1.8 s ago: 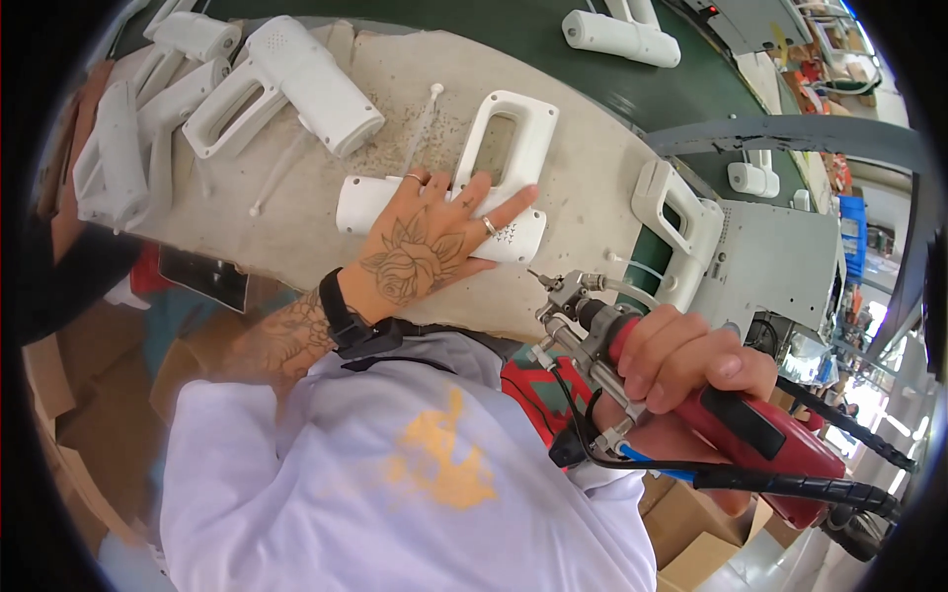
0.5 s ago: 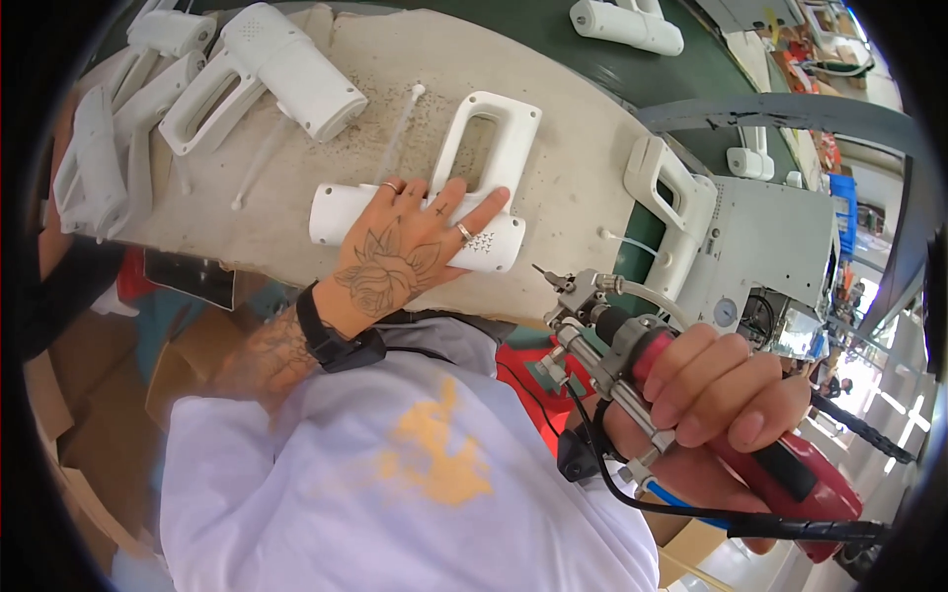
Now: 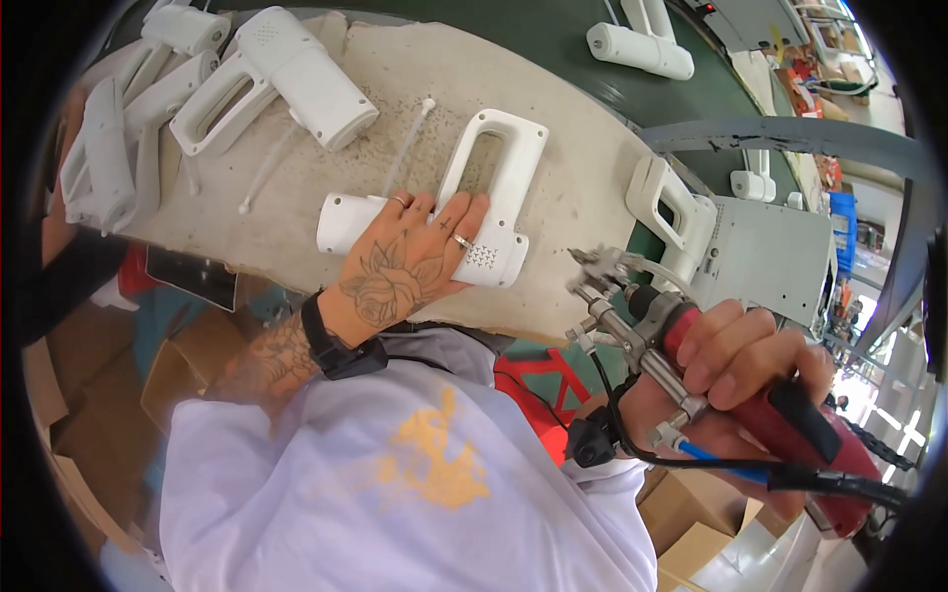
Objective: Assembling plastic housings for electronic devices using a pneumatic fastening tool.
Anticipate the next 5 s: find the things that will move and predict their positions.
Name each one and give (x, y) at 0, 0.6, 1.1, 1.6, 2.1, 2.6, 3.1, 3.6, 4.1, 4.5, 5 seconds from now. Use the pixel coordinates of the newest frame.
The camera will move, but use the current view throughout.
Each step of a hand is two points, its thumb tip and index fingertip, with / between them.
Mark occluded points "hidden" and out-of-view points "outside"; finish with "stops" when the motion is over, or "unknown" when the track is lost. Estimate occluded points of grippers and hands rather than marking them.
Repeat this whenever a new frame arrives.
red pneumatic screwdriver: (741, 392) (663, 261) (656, 228) (616, 231) (667, 261) (748, 473) (742, 445) (682, 495) (668, 452) (634, 326) (587, 279)
white plastic spray gun housing: (459, 215) (458, 214) (458, 215) (459, 215) (454, 211) (458, 166) (447, 168) (443, 199) stops
left hand: (459, 273)/(480, 194) (454, 275)/(476, 200) (454, 276)/(476, 200) (456, 274)/(478, 201) (454, 267)/(476, 195) (480, 233)/(464, 127) (471, 197)/(450, 120) (461, 268)/(475, 187) (454, 224)/(477, 200) (442, 269)/(485, 184) (449, 267)/(484, 184)
right hand: (758, 551)/(814, 355) (752, 473)/(729, 267) (742, 457)/(709, 257) (758, 478)/(724, 242) (725, 377)/(633, 157) (777, 530)/(822, 400) (766, 522)/(800, 314) (730, 545)/(753, 416) (708, 532)/(741, 409) (693, 464)/(692, 323) (678, 456)/(651, 313)

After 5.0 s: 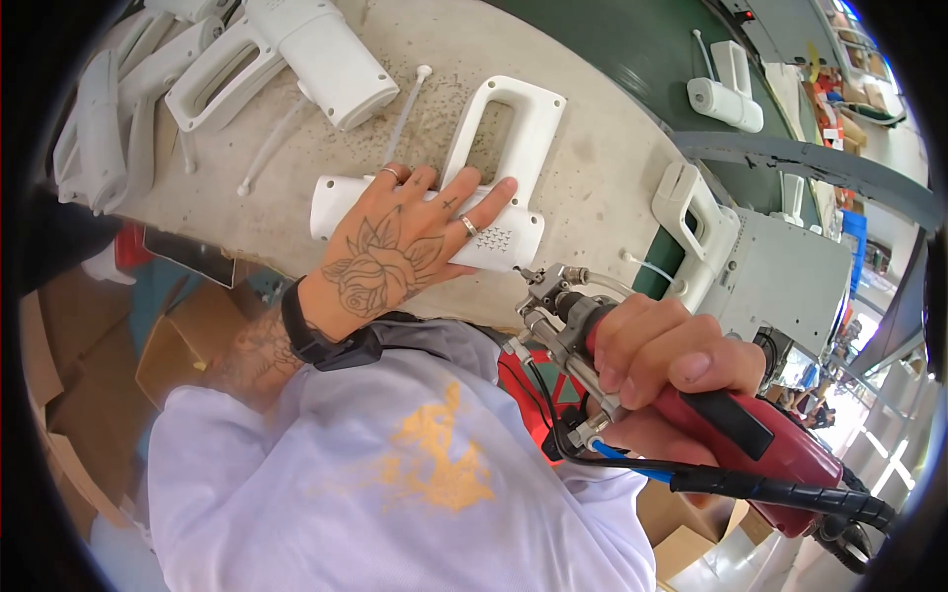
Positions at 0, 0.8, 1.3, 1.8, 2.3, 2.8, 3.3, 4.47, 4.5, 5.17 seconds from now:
red pneumatic screwdriver: (689, 407) (688, 400) (669, 402) (680, 397) (702, 510) (775, 453) (801, 271) stops
white plastic spray gun housing: (465, 192) (468, 192) (466, 192) (469, 193) (465, 193) (494, 159) (439, 262) (437, 316) (421, 295) (382, 262)
left hand: (465, 264)/(512, 181) (461, 264)/(513, 181) (463, 264)/(510, 181) (465, 263)/(513, 181) (466, 263)/(511, 180) (483, 242)/(494, 129) (404, 388)/(392, 164) (394, 393)/(375, 239) (380, 391)/(361, 235) (387, 372)/(327, 234)
right hand: (694, 509)/(697, 373) (697, 515)/(708, 375) (700, 504)/(697, 368) (700, 501)/(686, 360) (721, 557)/(744, 406) (756, 467)/(807, 341) (410, 393)/(577, 223) (455, 371)/(507, 322) (471, 370)/(515, 335) (367, 397)/(442, 253)

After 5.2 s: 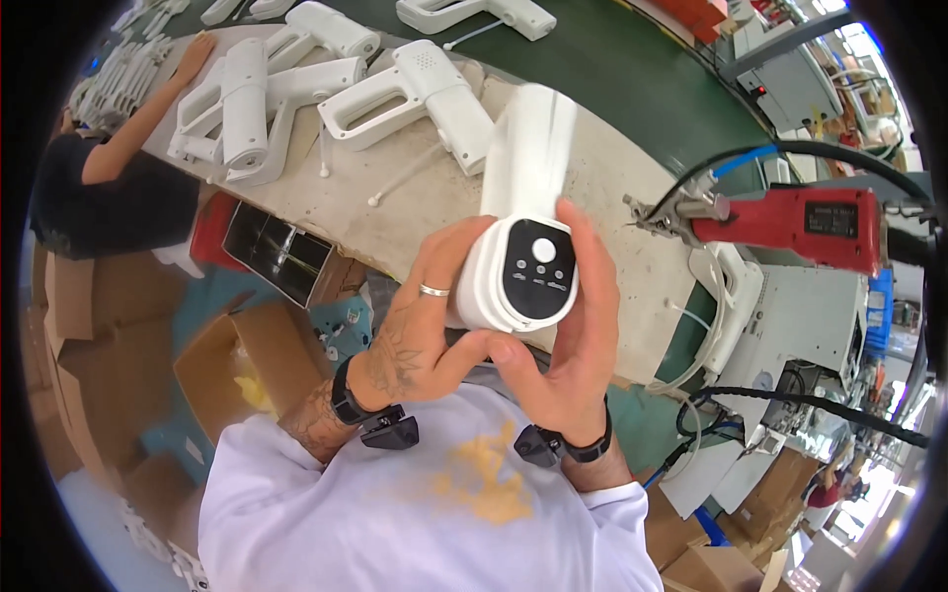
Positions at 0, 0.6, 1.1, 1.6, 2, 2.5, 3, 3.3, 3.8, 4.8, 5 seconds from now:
red pneumatic screwdriver: (770, 225) (770, 225) (770, 225) (770, 225) (770, 225) (795, 323) (767, 350) (765, 349) (767, 356) (713, 308) (713, 296)
white plastic spray gun housing: (523, 237) (523, 262) (512, 266) (520, 245) (498, 219) (528, 246) (546, 232) (548, 231) (550, 230) (546, 239) (543, 242)
left hand: (500, 332)/(480, 220) (487, 362)/(484, 247) (490, 370)/(485, 240) (515, 328)/(505, 234) (487, 301)/(480, 191) (517, 280)/(571, 241) (603, 308)/(606, 278) (599, 293)/(599, 283) (583, 309)/(614, 273) (537, 287)/(578, 233) (538, 290)/(571, 230)
right hand: (490, 336)/(568, 226) (482, 375)/(513, 281) (475, 358)/(553, 221) (458, 308)/(572, 200) (725, 467)/(814, 351) (845, 382)/(808, 257) (835, 447)/(828, 307) (831, 429)/(830, 322) (806, 469)/(817, 338) (728, 385)/(705, 305) (731, 357)/(697, 291)

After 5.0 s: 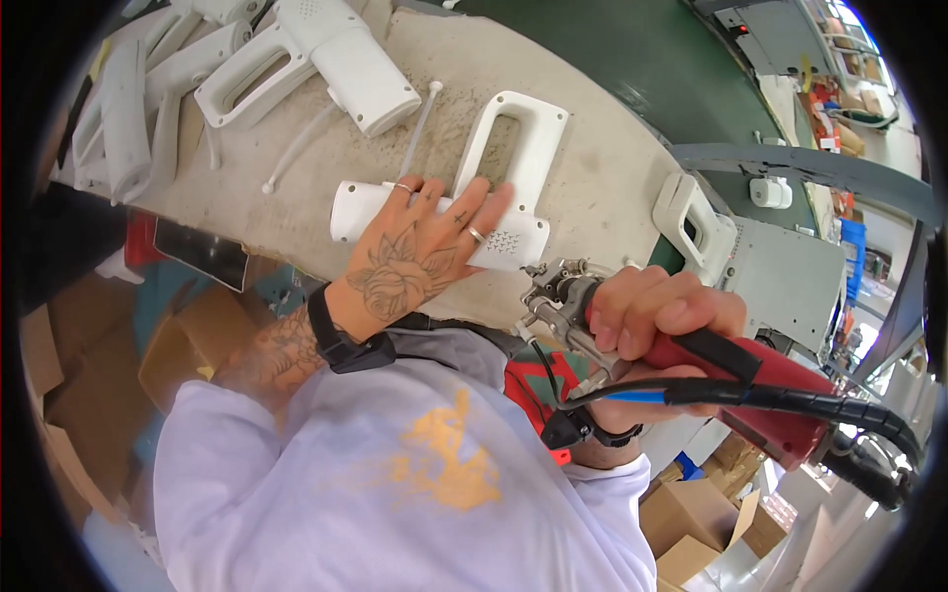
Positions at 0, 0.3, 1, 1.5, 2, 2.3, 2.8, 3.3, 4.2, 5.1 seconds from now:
red pneumatic screwdriver: (696, 360) (740, 434) (749, 287) (741, 247) (771, 306) (727, 243) (666, 177) (722, 339) (716, 366) (681, 368)
white plastic spray gun housing: (474, 204) (476, 269) (480, 271) (481, 270) (477, 276) (476, 272) (474, 275) (515, 230) (521, 226) (539, 216)
left hand: (473, 259)/(508, 189) (464, 305)/(501, 253) (457, 304)/(495, 263) (460, 305)/(498, 264) (461, 319)/(509, 271) (404, 321)/(444, 243) (392, 306)/(438, 242) (436, 271)/(477, 202) (445, 267)/(486, 201) (462, 253)/(498, 187)
right hand: (704, 436)/(672, 321) (760, 575)/(841, 457) (806, 432)/(817, 248) (805, 374)/(751, 205) (829, 460)/(874, 265) (809, 461)/(837, 190) (773, 260)/(677, 142) (798, 511)/(843, 302) (761, 499)/(799, 314) (688, 468)/(661, 325)

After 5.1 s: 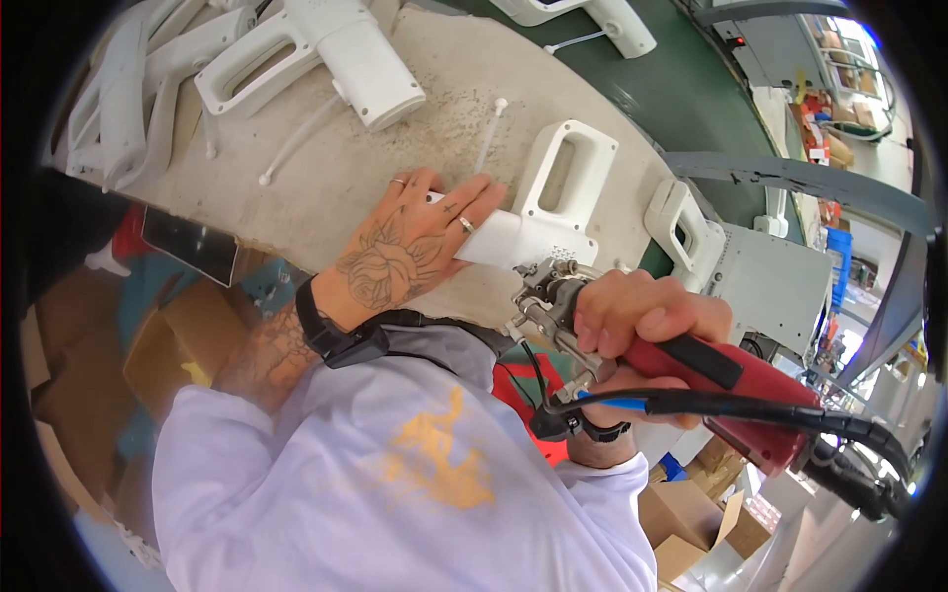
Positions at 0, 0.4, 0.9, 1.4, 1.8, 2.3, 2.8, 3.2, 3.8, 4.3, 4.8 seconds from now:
red pneumatic screwdriver: (684, 367) (714, 399) (630, 297) (685, 432) (626, 442) (621, 381) (718, 467) (716, 435) (708, 431) (694, 438) (695, 430)
white plastic spray gun housing: (536, 219) (556, 242) (535, 226) (542, 251) (548, 253) (552, 234) outside outside stops
white plastic spray gun housing: (592, 15) (592, 15) (592, 15) (592, 15) (592, 15) (592, 15) (592, 15) (645, 20) outside (209, 9) outside
left hand: (457, 254)/(496, 189) (478, 273)/(496, 199) (464, 275)/(485, 210) (467, 270)/(491, 204) (465, 274)/(507, 219) (461, 271)/(496, 213) outside (598, 35)/(577, 18) outside (169, 35)/(166, 7) (168, 44)/(154, 42)
right hand: (690, 462)/(662, 327) (764, 542)/(820, 391) (713, 423)/(638, 231) (736, 584)/(818, 437) (653, 545)/(658, 392) (594, 474)/(572, 321) (710, 523)/(718, 444) (700, 485)/(722, 405) (682, 479)/(706, 400) (693, 491)/(671, 384) (699, 479)/(676, 371)

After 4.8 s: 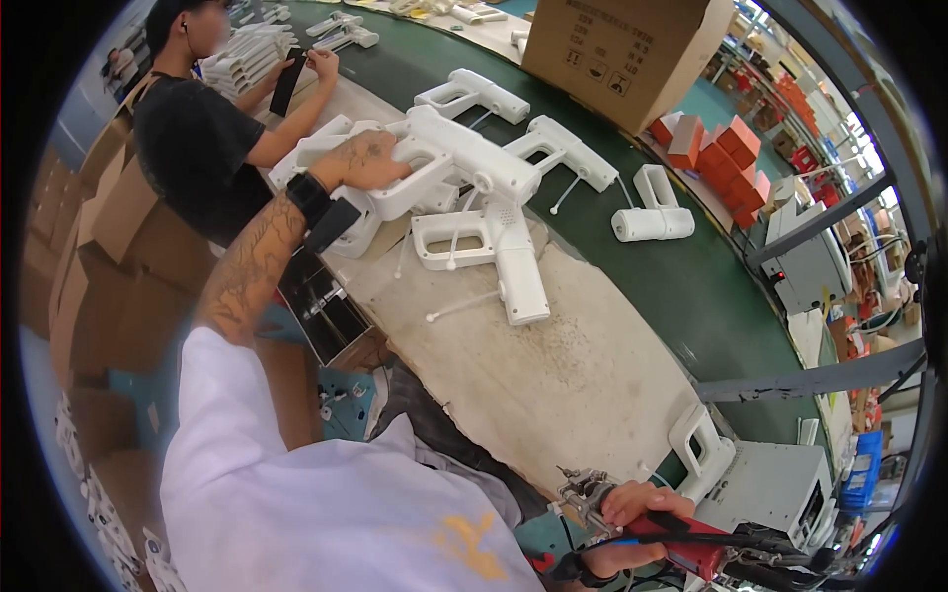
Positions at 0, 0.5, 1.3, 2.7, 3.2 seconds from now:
red pneumatic screwdriver: (662, 533) (662, 541) (638, 502) (711, 550) (679, 527)
white plastic spray gun housing: (452, 160) (458, 186) (435, 174) stops
white plastic spray gun housing: (563, 151) (563, 151) (580, 162) (591, 398) (575, 388)
left hand: (406, 175)/(391, 158) (421, 198)/(402, 168) (557, 169)/(540, 170) (589, 438)/(623, 403) (563, 437)/(610, 410)
right hand: (661, 563)/(655, 498) (659, 570)/(655, 506) (666, 562)/(672, 508) outside/(744, 516) outside/(704, 498)

